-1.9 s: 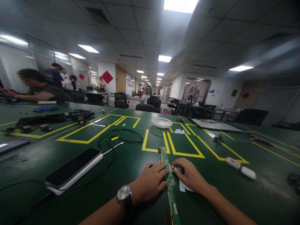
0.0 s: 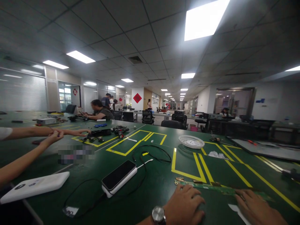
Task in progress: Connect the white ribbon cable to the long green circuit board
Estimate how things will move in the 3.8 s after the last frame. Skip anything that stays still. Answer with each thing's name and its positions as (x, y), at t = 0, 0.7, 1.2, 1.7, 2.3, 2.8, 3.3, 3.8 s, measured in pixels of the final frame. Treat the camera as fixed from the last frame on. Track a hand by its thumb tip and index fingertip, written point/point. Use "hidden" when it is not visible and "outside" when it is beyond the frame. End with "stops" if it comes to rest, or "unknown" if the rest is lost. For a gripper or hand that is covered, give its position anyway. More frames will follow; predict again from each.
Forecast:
long green circuit board: (223, 190) (221, 190) (210, 211) outside outside outside outside outside
white ribbon cable: (240, 213) (240, 213) outside outside outside outside stops
left hand: (207, 217)/(206, 205) (207, 219)/(205, 205) (206, 212)/(206, 203) outside/(215, 218) outside/(217, 218) outside/(216, 219) outside/(217, 219) (206, 224)/(215, 219)

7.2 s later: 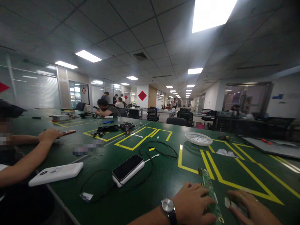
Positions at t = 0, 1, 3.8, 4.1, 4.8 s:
long green circuit board: (212, 200) (215, 219) (217, 200) (216, 200) (219, 223)
white ribbon cable: (239, 213) outside hidden hidden outside
left hand: (220, 223)/(215, 204) (216, 220)/(219, 206) outside/(224, 209) outside/(221, 213) outside/(222, 207)
right hand: (228, 204)/(223, 195) (223, 203)/(216, 195) (240, 199)/(236, 192) unknown

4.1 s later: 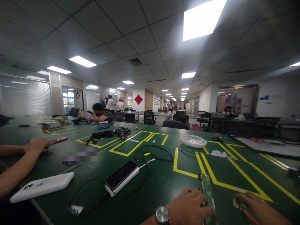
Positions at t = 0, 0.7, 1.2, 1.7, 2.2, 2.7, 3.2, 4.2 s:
long green circuit board: (210, 204) outside outside (210, 224) (209, 206) (229, 194) (231, 194) outside
left hand: outside/(216, 216) outside/(216, 211) outside/(217, 213) outside/(217, 213) (206, 203)/(204, 191) (206, 205)/(204, 190) (207, 207)/(204, 192) outside/(215, 208)

